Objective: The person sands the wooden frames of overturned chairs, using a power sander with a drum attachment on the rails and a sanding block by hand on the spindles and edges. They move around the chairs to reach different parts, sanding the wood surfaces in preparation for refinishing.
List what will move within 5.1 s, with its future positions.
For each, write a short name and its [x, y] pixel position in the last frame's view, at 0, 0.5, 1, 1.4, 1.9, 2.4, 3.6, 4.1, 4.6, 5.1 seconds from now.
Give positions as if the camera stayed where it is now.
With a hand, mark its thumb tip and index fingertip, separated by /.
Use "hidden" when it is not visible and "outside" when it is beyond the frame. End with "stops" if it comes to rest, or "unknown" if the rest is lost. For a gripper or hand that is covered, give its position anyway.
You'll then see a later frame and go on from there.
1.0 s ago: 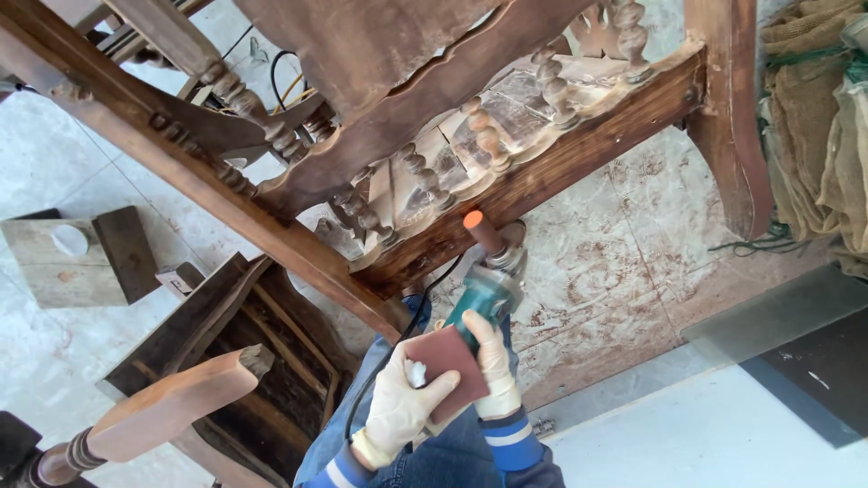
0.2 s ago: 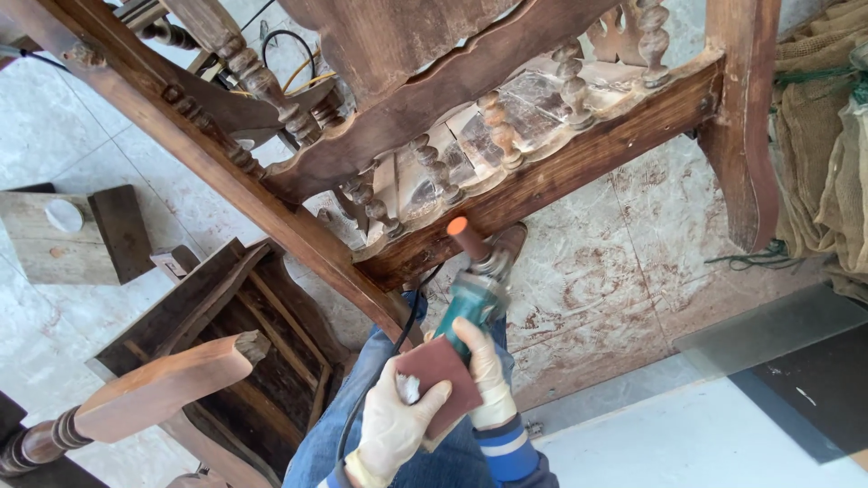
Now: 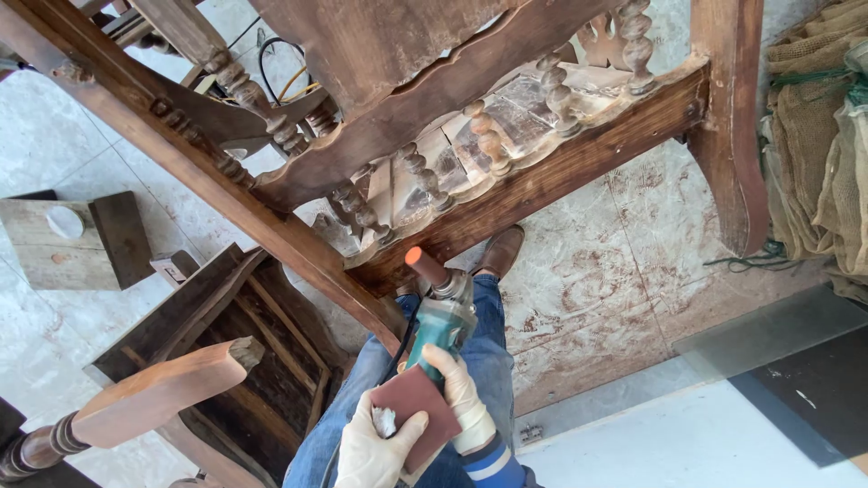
teal power sander with drum attachment: [438, 329] [491, 289] [435, 329] [430, 332] [529, 264] [533, 271] [463, 309] [460, 307] [477, 297] [499, 281]
reddish-brown sanding block: [414, 416] [457, 365] [409, 417] [400, 420] [484, 329] [480, 337] [412, 382] [406, 378] [422, 365] [442, 349]
left hand: [428, 410]/[403, 381] [465, 370]/[441, 344] [419, 415]/[392, 388] [414, 419]/[391, 391] [492, 334]/[466, 306] [490, 342]/[466, 310] [424, 379]/[403, 352] [418, 379]/[399, 349] [431, 370]/[412, 340] [448, 357]/[426, 328]
right hand: [435, 344]/[421, 349] [486, 306]/[458, 321] [424, 350]/[414, 350] [422, 349]/[408, 355] [518, 277]/[492, 284] [520, 285]/[496, 287] [448, 320]/[444, 316] [446, 319]/[442, 313] [463, 309]/[457, 304] [482, 298]/[474, 292]

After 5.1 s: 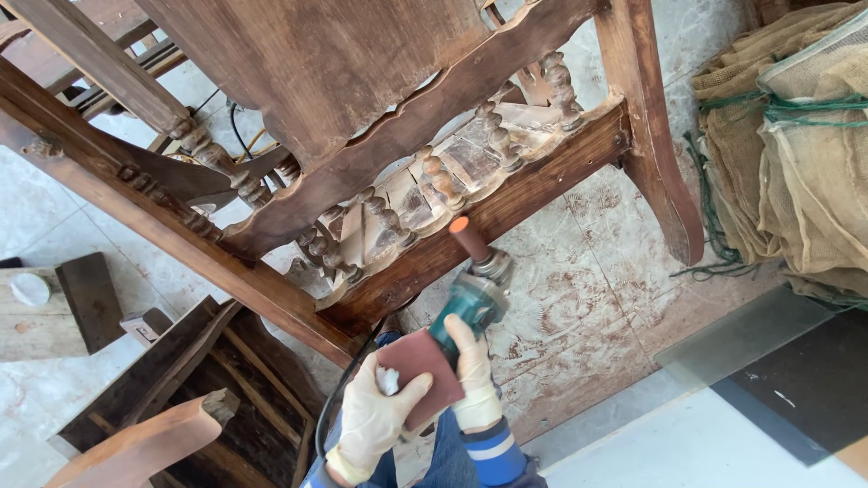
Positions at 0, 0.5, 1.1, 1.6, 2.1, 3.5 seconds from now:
teal power sander with drum attachment: [469, 304] [482, 310] [508, 292] [544, 415] outside outside
reddish-brown sanding block: [419, 375] [445, 385] [478, 367] outside outside [701, 367]
left hand: [425, 382]/[402, 357] [453, 386]/[423, 366] [491, 370]/[466, 346] outside/[510, 470] outside [727, 369]/[685, 362]
right hand: [454, 322]/[447, 317] [467, 329]/[455, 331] [500, 304]/[490, 304] [538, 451]/[526, 432] outside outside

